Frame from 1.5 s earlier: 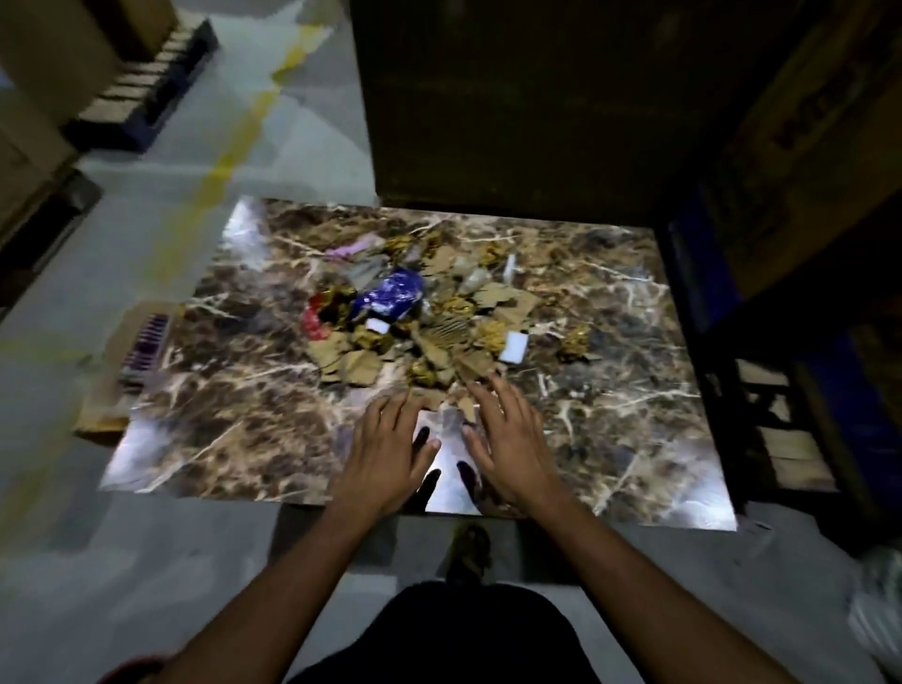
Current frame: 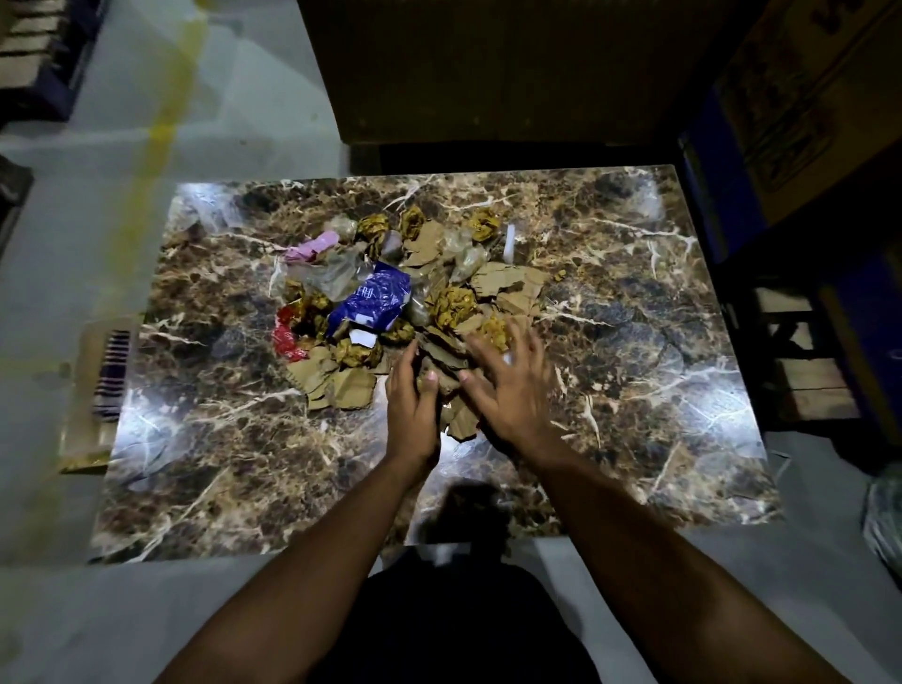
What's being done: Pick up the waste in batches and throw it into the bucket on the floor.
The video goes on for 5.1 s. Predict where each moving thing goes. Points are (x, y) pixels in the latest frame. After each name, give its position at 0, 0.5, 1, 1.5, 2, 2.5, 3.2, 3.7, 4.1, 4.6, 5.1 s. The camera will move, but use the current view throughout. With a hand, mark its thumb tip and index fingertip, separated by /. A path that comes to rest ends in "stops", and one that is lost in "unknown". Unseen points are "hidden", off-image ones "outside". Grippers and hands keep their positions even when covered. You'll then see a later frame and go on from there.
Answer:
bunch of cardboard scraps, tape and clear plastic: (454, 367) (449, 383) (452, 378) (448, 372) (444, 338) (432, 321) (510, 292) (522, 300) (486, 313) (464, 300) (348, 365)
left hand: (432, 368)/(417, 341) (428, 378)/(410, 354) (448, 377)/(440, 351) (449, 376)/(444, 382) (404, 337)/(419, 319) (354, 301)/(382, 292) (488, 360)/(479, 297) (451, 337)/(442, 311) (427, 319)/(431, 304) (426, 289)/(444, 257) (294, 388)/(310, 356)
right hand: (462, 370)/(470, 335) (472, 379)/(480, 348) (459, 384)/(462, 357) (460, 369)/(448, 353) (419, 351)/(435, 316) (437, 332)/(445, 311) (523, 266)/(514, 249) (555, 309)/(569, 265) (518, 282)/(547, 250) (469, 301)/(493, 272) (342, 377)/(336, 346)

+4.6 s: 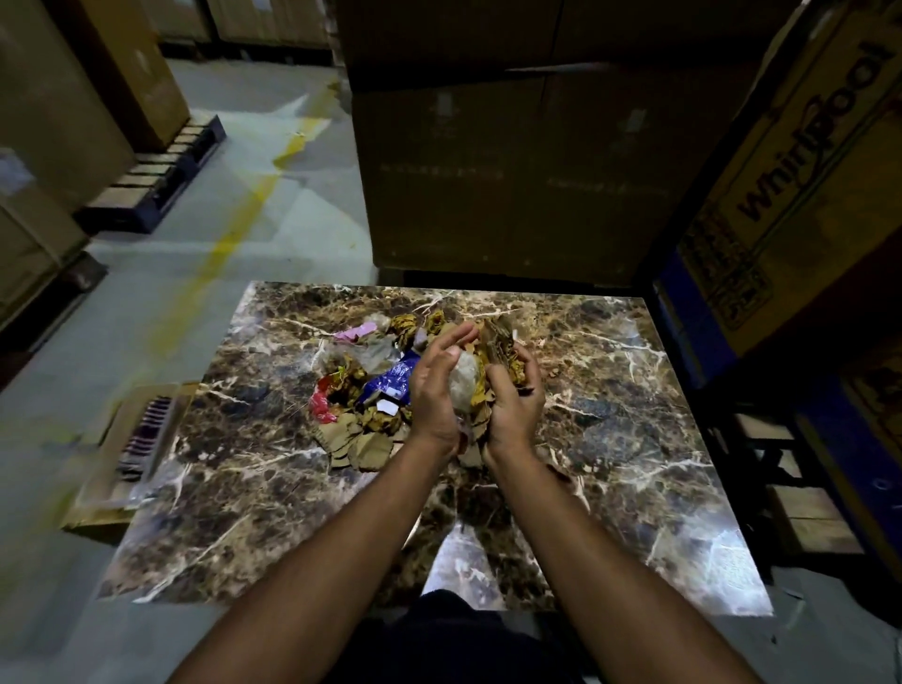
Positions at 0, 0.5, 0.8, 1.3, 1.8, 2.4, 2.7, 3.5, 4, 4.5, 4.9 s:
bunch of cardboard scraps, tape and clear plastic: (478, 372) (381, 416) (235, 531) outside outside outside outside stops
left hand: (455, 352)/(468, 334) (350, 413)/(364, 392) (152, 583)/(169, 545) outside outside outside outside outside outside (400, 468)/(381, 421) (445, 434)/(431, 404)
right hand: (484, 365)/(503, 342) (385, 411)/(385, 386) (208, 559)/(194, 529) outside outside outside outside outside outside (412, 469)/(413, 424) (501, 425)/(509, 393)

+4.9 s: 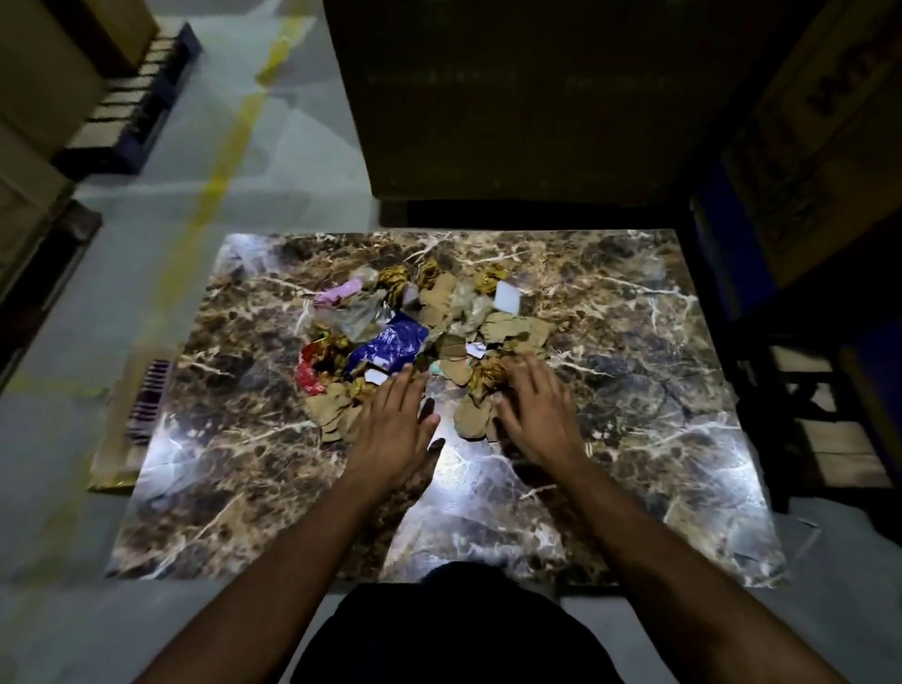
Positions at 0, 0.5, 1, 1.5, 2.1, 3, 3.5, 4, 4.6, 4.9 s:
bunch of cardboard scraps and crumpled brown tape: (488, 374) (481, 389) (489, 405) (477, 413) (464, 405) (471, 348) (316, 368) outside outside outside
left hand: (435, 411)/(421, 375) (460, 450)/(451, 408) (468, 445)/(438, 398) (467, 448)/(436, 403) (461, 402)/(448, 375) (466, 347)/(468, 332) (297, 382)/(303, 352) outside outside outside
right hand: (499, 396)/(509, 359) (491, 377)/(492, 346) (538, 424)/(555, 391) (516, 404)/(515, 374) (473, 406)/(469, 383) (481, 344)/(469, 338) (324, 361)/(316, 356) outside outside outside

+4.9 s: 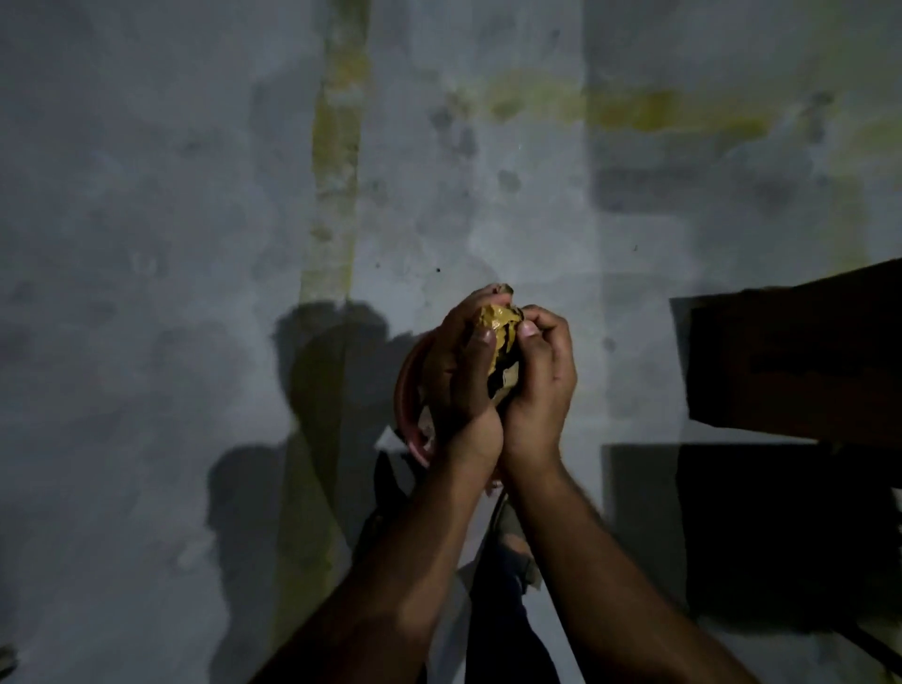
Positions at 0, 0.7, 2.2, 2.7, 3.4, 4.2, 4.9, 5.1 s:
bunch of cardboard scraps and crumpled brown tape: (499, 343) (472, 374) stops
left hand: (484, 323)/(501, 296) (461, 420)/(457, 381) unknown
right hand: (518, 328)/(508, 323) (479, 404)/(486, 371) unknown

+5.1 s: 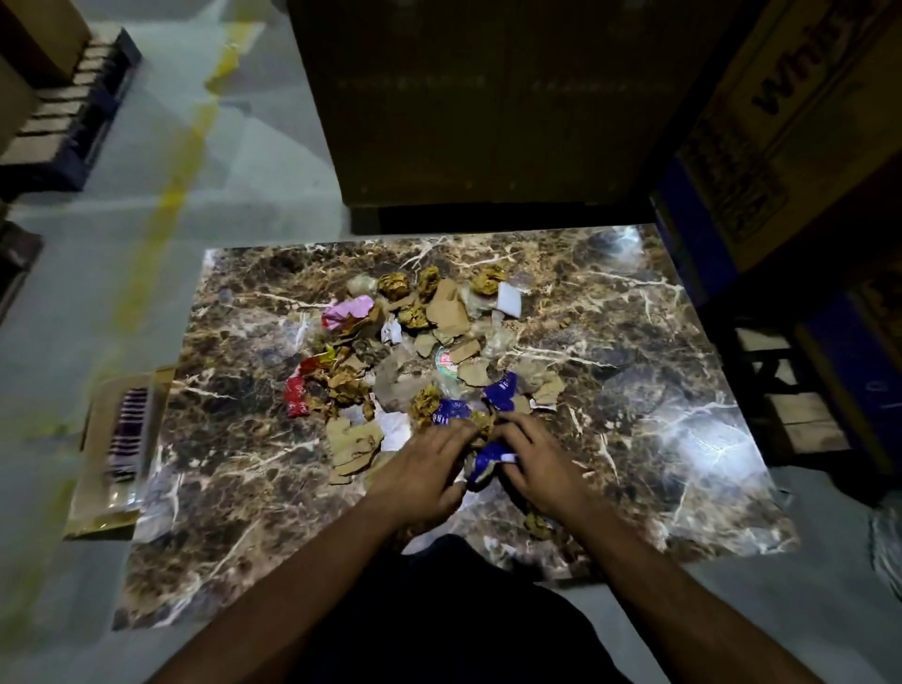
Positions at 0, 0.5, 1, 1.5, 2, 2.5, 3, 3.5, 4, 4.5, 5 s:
blue wrapper bunched with tape scraps: (479, 424) (552, 396) (516, 428) (518, 416) (489, 407) (463, 408) (489, 363) (393, 398) outside outside outside
left hand: (462, 481)/(474, 424) (431, 423)/(437, 407) (478, 452)/(493, 405) (453, 441)/(484, 408) (461, 464)/(461, 428) (475, 415)/(453, 399) (500, 370)/(465, 354) (358, 416)/(328, 413) outside outside outside
right hand: (505, 459)/(495, 436) (611, 388)/(619, 362) (505, 515)/(552, 446) (562, 432)/(565, 393) (517, 399)/(515, 361) (476, 415)/(469, 396) (510, 364)/(500, 359) (410, 416)/(404, 403) outside outside outside

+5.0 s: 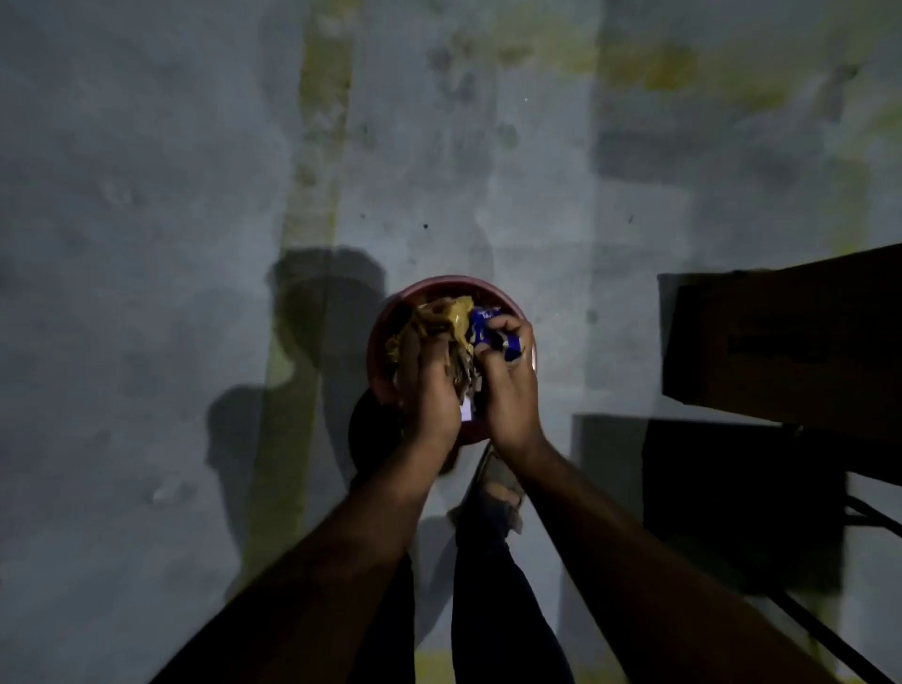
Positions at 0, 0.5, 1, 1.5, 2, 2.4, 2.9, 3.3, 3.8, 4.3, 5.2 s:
left hand: (450, 334)/(449, 329) (435, 365)/(430, 314) (443, 368)/(439, 331) (462, 416)/(456, 317) unknown
right hand: (478, 349)/(485, 324) (480, 359)/(490, 321) (445, 364)/(455, 328) (499, 419)/(508, 346) unknown

